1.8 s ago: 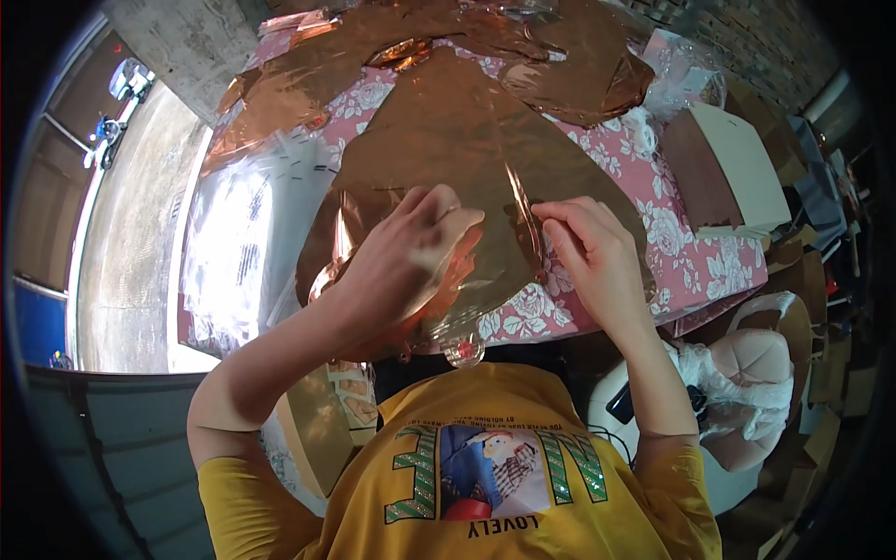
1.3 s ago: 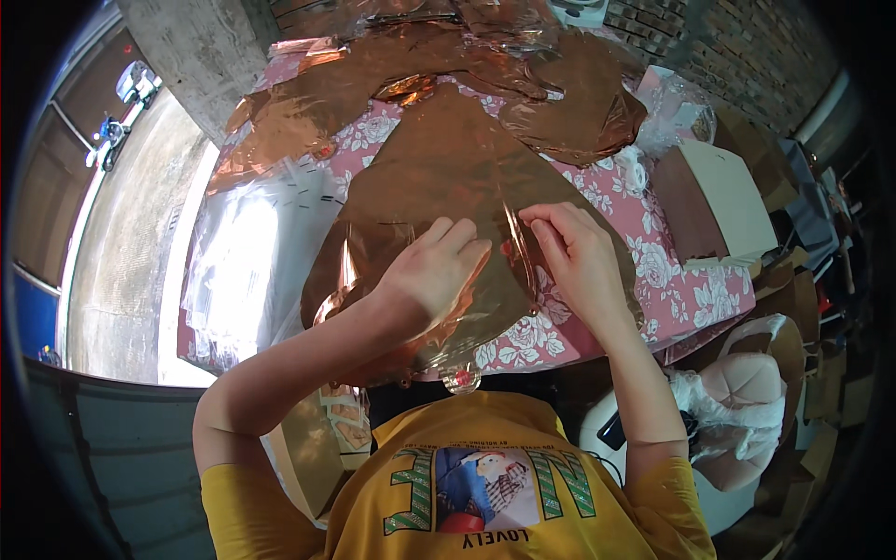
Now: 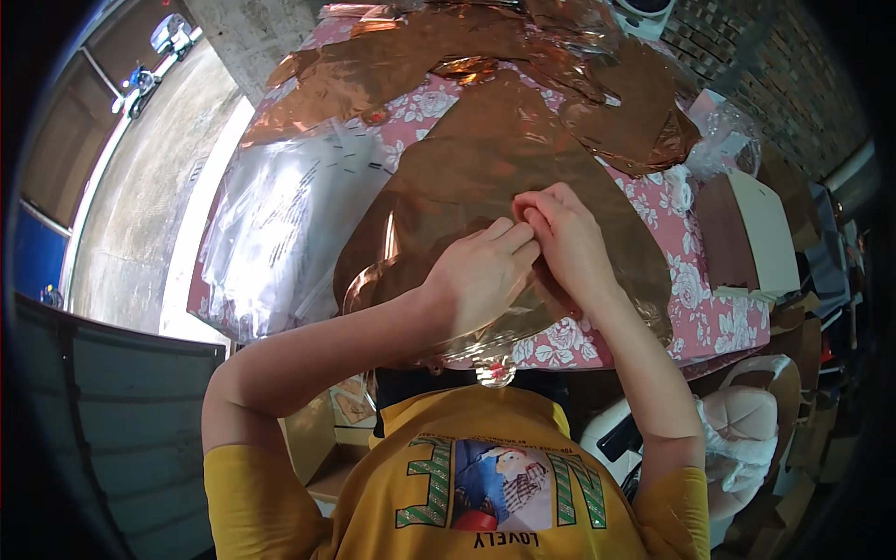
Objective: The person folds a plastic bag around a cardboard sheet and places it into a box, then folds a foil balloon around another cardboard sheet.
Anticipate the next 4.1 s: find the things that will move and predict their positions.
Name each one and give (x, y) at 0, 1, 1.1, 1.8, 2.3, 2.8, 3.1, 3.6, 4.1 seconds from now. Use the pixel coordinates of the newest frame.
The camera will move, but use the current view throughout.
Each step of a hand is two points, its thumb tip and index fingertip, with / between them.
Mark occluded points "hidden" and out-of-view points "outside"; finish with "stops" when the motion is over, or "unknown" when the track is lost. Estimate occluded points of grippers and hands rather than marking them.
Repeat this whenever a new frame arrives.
copper foil balloon: (501, 203) (482, 208) (482, 208) (495, 204) (500, 192) stops
left hand: (521, 279)/(529, 258) (423, 303)/(395, 233) (424, 314)/(396, 235) (428, 272)/(421, 261) (529, 266)/(499, 276) (438, 301)/(456, 259) (446, 308)/(468, 261) (460, 299)/(479, 265) (483, 318)/(482, 261)
right hand: (532, 213)/(524, 206) (530, 231)/(523, 200) (527, 233)/(521, 203) (529, 235)/(523, 202) (523, 230)/(521, 205) (521, 223)/(519, 203) stops

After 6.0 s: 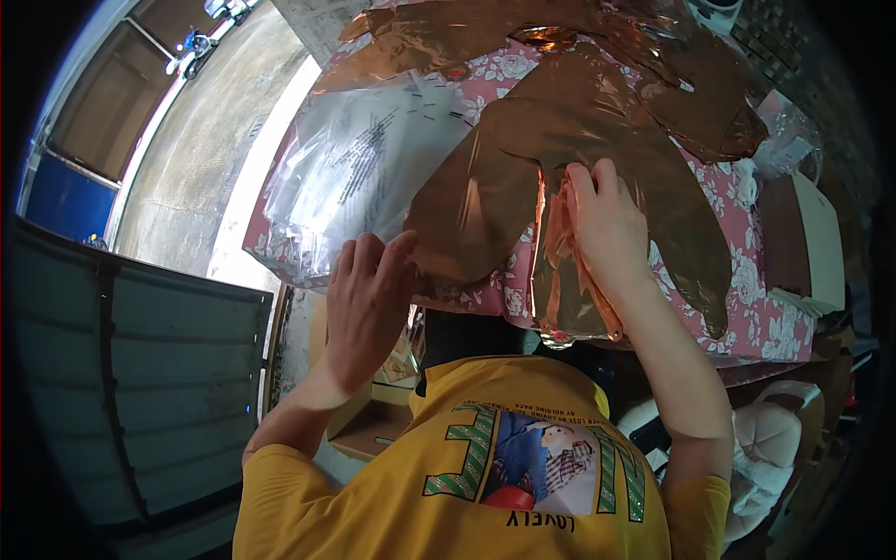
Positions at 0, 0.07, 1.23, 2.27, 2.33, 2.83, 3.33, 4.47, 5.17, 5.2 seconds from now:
copper foil balloon: (567, 161) (571, 157) (584, 161) (594, 171) (594, 172) (598, 167) (589, 167) (600, 180) (615, 194) (612, 192)
left hand: (404, 269)/(412, 236) (405, 265)/(415, 235) (515, 173)/(539, 134) (547, 177)/(561, 145) (551, 177)/(561, 145) (562, 172)/(575, 140) (548, 176)/(562, 141) (575, 179)/(583, 145) (585, 190)/(589, 146) (585, 190)/(589, 146)
right hand: (576, 198)/(581, 178) (576, 198)/(580, 178) (598, 180)/(566, 166) (556, 203)/(557, 175) (555, 204)/(557, 172) (544, 202)/(548, 160) (543, 199)/(550, 149) (563, 298)/(588, 253) (689, 302)/(744, 276) (689, 301)/(743, 274)

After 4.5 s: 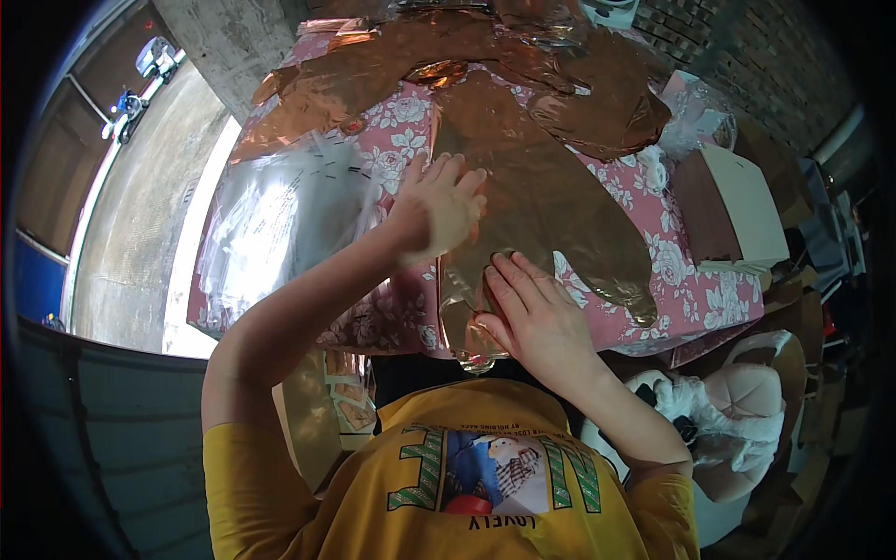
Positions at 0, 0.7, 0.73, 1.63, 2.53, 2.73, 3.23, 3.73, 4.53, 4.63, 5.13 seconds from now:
copper foil balloon: (498, 203) (516, 213) (514, 212) (493, 202) (490, 208) (493, 208) (490, 208) (493, 203) (493, 205) (490, 207) (497, 213)
right hand: (481, 322)/(497, 275) (614, 297)/(666, 259) (615, 296)/(665, 257) (481, 318)/(481, 301) (464, 370)/(485, 323) (470, 370)/(488, 326) (508, 315)/(524, 269) (508, 253)/(526, 197) (533, 240)/(535, 187) (539, 266)/(539, 212) (527, 333)/(535, 258)

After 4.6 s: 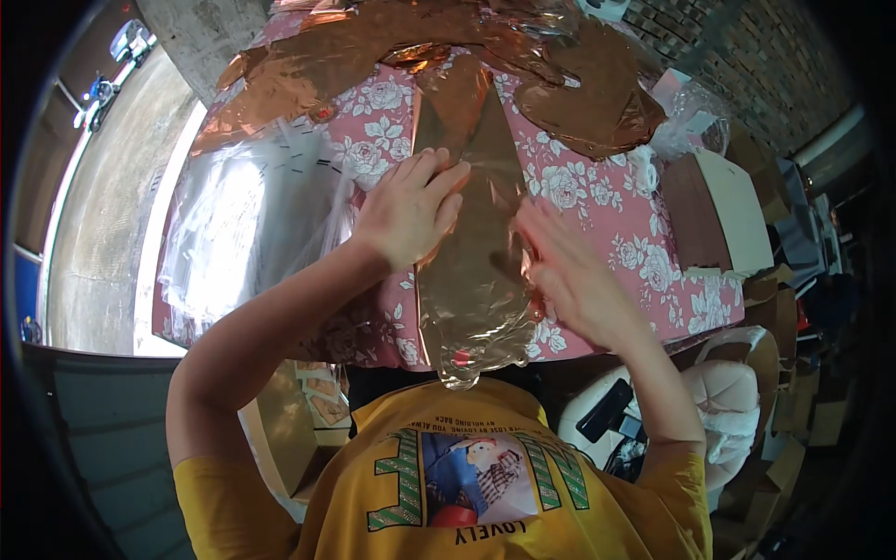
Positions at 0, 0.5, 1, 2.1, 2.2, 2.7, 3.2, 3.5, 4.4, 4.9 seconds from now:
copper foil balloon: (473, 207) (481, 214) (479, 211) (462, 289) (461, 282) (473, 280) (474, 271) (490, 282) (495, 282) (475, 288)
cardboard sheet with hang slot: (734, 210) (734, 210) (734, 210) (496, 214) (491, 205) (470, 188) (474, 188) (470, 193) (468, 197) (470, 202)
left hand: (453, 198)/(462, 163) (450, 199)/(461, 166) (445, 200)/(456, 166) (455, 215)/(460, 173) (459, 215)/(462, 176) (460, 230)/(456, 185) (445, 218)/(459, 187) (470, 302)/(476, 256) (486, 336)/(492, 285) (424, 149)/(428, 116)
right hand: (527, 274)/(527, 214) (511, 343)/(522, 264) (722, 276)/(755, 236) (490, 289)/(494, 277) (489, 273)/(501, 266) (466, 211)/(471, 208) (474, 179)/(467, 155) (475, 178)/(467, 154) (462, 194)/(460, 162) (462, 195)/(463, 167)

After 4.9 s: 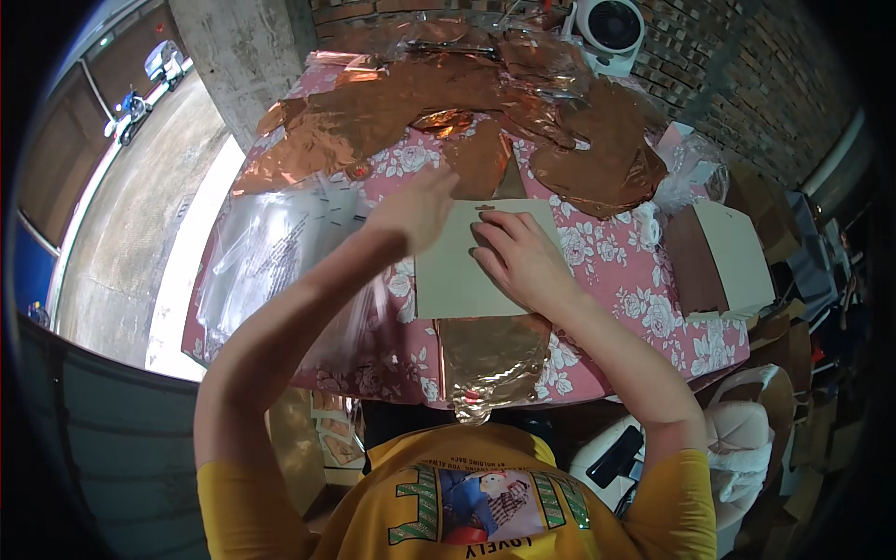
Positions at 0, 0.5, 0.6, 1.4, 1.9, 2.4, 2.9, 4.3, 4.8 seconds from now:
left hand: (447, 210)/(451, 180) (455, 190)/(452, 165) (454, 190)/(453, 165) (451, 182)/(455, 160) (463, 148)/(470, 134) (485, 162)/(494, 149) (446, 149)/(458, 126) (427, 377)/(454, 340) (426, 375)/(452, 339)
right hand: (481, 253)/(481, 228) (484, 205)/(499, 172) (486, 206)/(502, 172) (498, 218)/(507, 177) (488, 207)/(499, 169) (485, 186)/(506, 155) (517, 214)/(525, 171) (485, 294)/(482, 246) (484, 289)/(482, 244)

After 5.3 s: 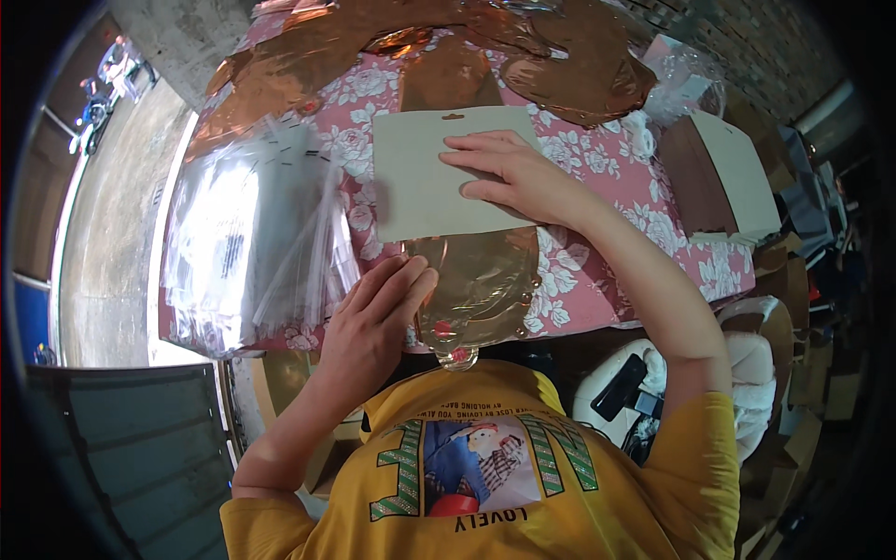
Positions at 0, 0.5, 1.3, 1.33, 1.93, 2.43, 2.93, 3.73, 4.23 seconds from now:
left hand: (405, 314)/(428, 273) (406, 318)/(431, 276) (386, 298)/(409, 256) (379, 284)/(400, 243) (416, 238)/(396, 217) (399, 252)/(410, 210) (395, 267)/(415, 227) (404, 229)/(415, 188) (410, 244)/(447, 209)

